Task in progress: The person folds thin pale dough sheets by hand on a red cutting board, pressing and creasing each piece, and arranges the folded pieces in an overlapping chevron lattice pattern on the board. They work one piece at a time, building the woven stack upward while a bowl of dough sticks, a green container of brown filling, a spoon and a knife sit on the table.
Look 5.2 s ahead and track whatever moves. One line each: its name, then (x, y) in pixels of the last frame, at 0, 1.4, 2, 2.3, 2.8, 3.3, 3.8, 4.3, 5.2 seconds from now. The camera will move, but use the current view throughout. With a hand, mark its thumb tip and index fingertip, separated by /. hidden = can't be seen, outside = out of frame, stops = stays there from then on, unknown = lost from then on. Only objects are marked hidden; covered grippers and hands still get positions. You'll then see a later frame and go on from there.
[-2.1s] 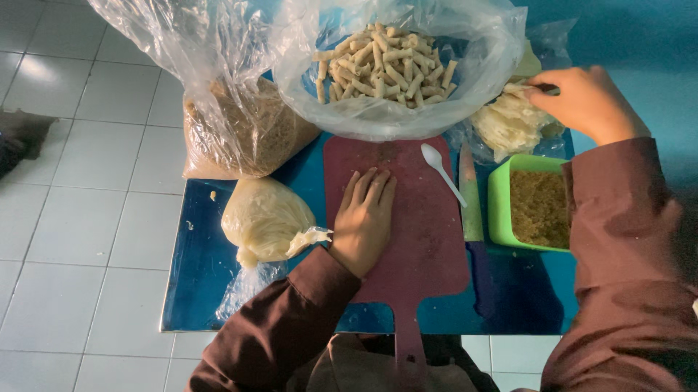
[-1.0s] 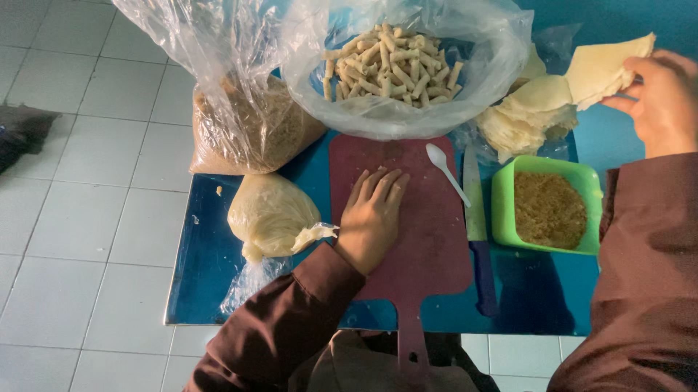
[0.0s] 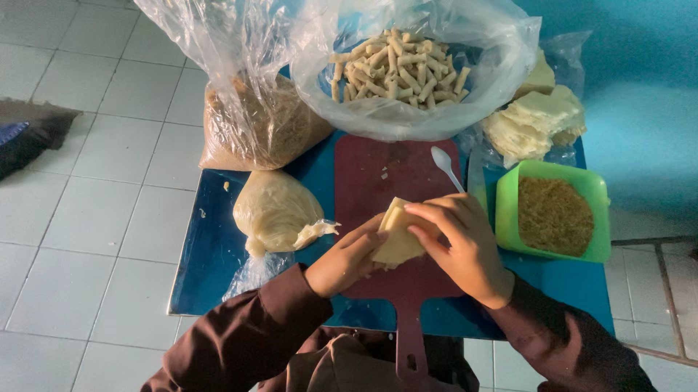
left hand: (381, 233)/(405, 215) (389, 265)/(402, 218) (397, 277)/(400, 217) (396, 272)/(404, 221) (390, 267)/(394, 208) (390, 272)/(395, 207) (393, 267)/(394, 209) (396, 269)/(399, 209) (386, 263)/(397, 215)
right hand: (413, 229)/(412, 208) (409, 257)/(406, 247) (411, 259)/(409, 257) (410, 256)/(408, 255) (410, 263)/(409, 245) (420, 256)/(415, 249) (414, 267)/(415, 259) (408, 272)/(412, 258) (442, 255)/(444, 252)

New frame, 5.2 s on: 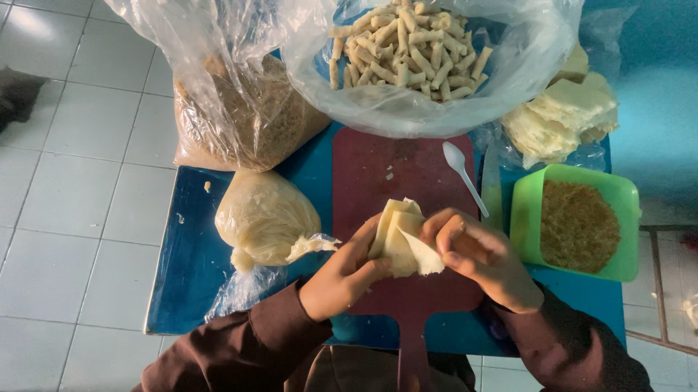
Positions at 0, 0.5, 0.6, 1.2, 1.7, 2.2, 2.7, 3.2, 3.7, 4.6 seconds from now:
thin pale dough sheet: hidden hidden hidden hidden hidden (426, 247) (450, 223) (397, 182) stops
left hand: (387, 266)/(399, 213) (391, 259)/(403, 214) (393, 261)/(406, 213) (394, 257)/(396, 210) (402, 278)/(401, 211) (389, 270)/(401, 216) (392, 250)/(402, 226) (389, 255)/(390, 239) (373, 241)/(385, 208) (382, 240)/(385, 214)
right hand: (448, 260)/(450, 256) (418, 266)/(418, 257) (415, 268)/(416, 257) (400, 279)/(407, 263) (409, 274)/(407, 262) (445, 238)/(442, 240) (493, 198)/(481, 193) (420, 197)/(413, 186) (408, 248)/(409, 234) (457, 195)/(448, 189)

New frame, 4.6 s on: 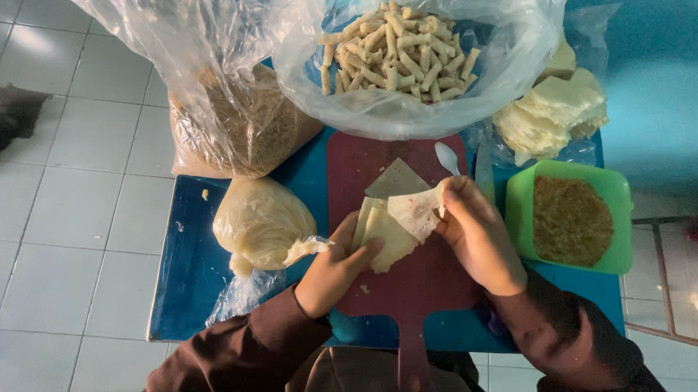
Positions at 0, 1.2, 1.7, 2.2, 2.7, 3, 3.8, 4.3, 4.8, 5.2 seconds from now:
small stack of pale dough sheets: (383, 233) (397, 276) (395, 261) (398, 245) (385, 232) (378, 230) (375, 239) (372, 242) (376, 228) (376, 229)
thin pale dough sheet: (417, 211) (406, 192) (411, 189) (409, 188) (404, 190) (399, 191) (396, 190) (395, 187) (396, 177) (398, 175)
left hand: (380, 241)/(382, 215) (378, 289)/(390, 256) (381, 269)/(392, 236) (386, 237)/(403, 199) (372, 226)/(380, 195) (366, 221)/(372, 192) (366, 223)/(363, 181) (368, 224)/(364, 182) (371, 208)/(370, 170) (369, 210)/(369, 175)
right hand: (453, 194)/(444, 189) (413, 223)/(412, 208) (412, 225)/(409, 214) (429, 191)/(435, 182) (421, 194)/(425, 184) (417, 200)/(419, 187) (415, 195)/(419, 187) (408, 182)/(417, 178) (413, 167)/(420, 163) (417, 167)/(417, 153)

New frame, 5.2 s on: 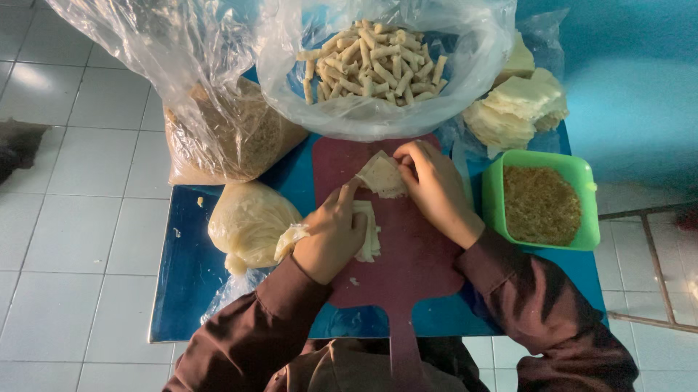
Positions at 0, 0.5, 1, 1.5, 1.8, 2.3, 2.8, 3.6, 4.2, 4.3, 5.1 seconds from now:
small stack of pale dough sheets: (366, 230) (367, 230) (366, 230) (382, 211) (393, 200) (397, 200) (393, 207) (374, 263) (366, 252) (365, 253) hidden
thin pale dough sheet: hidden hidden hidden hidden hidden hidden (401, 220) (405, 199) (404, 206) (398, 204) (383, 186)
left hand: (359, 212)/(356, 179) (362, 212)/(357, 181) (360, 212)/(354, 180) (366, 211)/(365, 182) (376, 215)/(384, 191) (391, 228)/(392, 197) (391, 231)/(389, 196) (386, 215)/(405, 214) (383, 218)/(389, 198) (380, 212)/(389, 192) (368, 197)/(368, 186)
right hand: (401, 169)/(401, 156) (403, 182)/(411, 175) (406, 181)/(411, 177) (409, 185)/(412, 177) (404, 216)/(402, 205) (405, 235)/(403, 219) (413, 222)/(411, 213) (415, 217)/(415, 213) (417, 201)/(417, 192) (407, 198)/(410, 189) (397, 186)/(402, 173)

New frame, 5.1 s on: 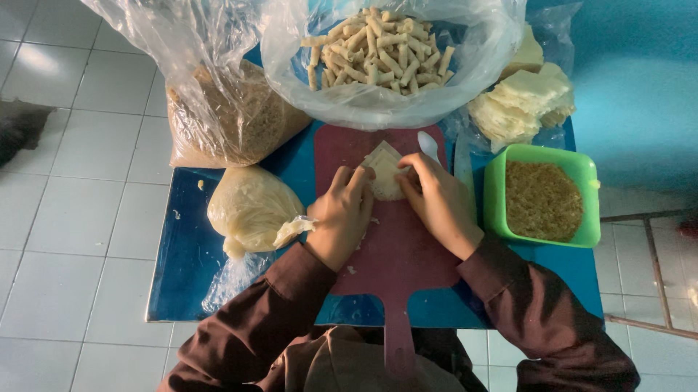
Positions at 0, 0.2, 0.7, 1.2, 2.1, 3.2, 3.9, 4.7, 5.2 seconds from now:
small stack of pale dough sheets: hidden hidden hidden hidden (397, 191) (390, 200) (388, 204) (371, 254) (348, 264)
thin pale dough sheet: hidden hidden hidden hidden hidden hidden (404, 201) (395, 188) (392, 207)
left hand: (369, 189)/(369, 178) (371, 194)/(366, 171) (306, 237)/(298, 217) (326, 244)/(319, 216) (388, 199)/(395, 193) (389, 204)/(391, 192) (393, 218)/(391, 192) (390, 208)/(406, 212) (384, 212)/(384, 192)
right hand: (398, 179)/(404, 165) (401, 176)/(408, 159) (413, 173)/(408, 166) (415, 178)/(410, 170) (404, 220)/(411, 201) (412, 220)/(413, 210) (431, 202)/(422, 200) (422, 213)/(414, 208) (416, 212)/(416, 206)

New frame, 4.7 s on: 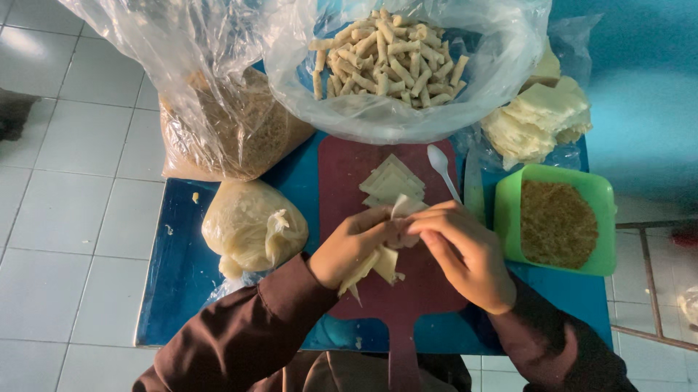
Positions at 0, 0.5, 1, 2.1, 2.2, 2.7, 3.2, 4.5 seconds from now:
small stack of pale dough sheets: (373, 267) (349, 278) hidden (380, 227) (388, 218) (410, 215) (404, 208) (403, 214)
thin pale dough sheet: (406, 210) (400, 226) (396, 199) (397, 186) stops
left hand: (394, 220)/(410, 224) (387, 224)/(388, 203) (380, 206)/(372, 186) (378, 213)/(380, 173) (380, 220)/(383, 173) (398, 222)/(406, 207) (394, 218)/(401, 205) (400, 236)/(403, 205)
right hand: (429, 229)/(421, 224) (420, 224)/(420, 218) (415, 209)/(419, 195) (402, 231)/(404, 208) (399, 243)/(397, 214) (427, 224)/(424, 217) (411, 240)/(418, 227) (422, 231)/(422, 227)

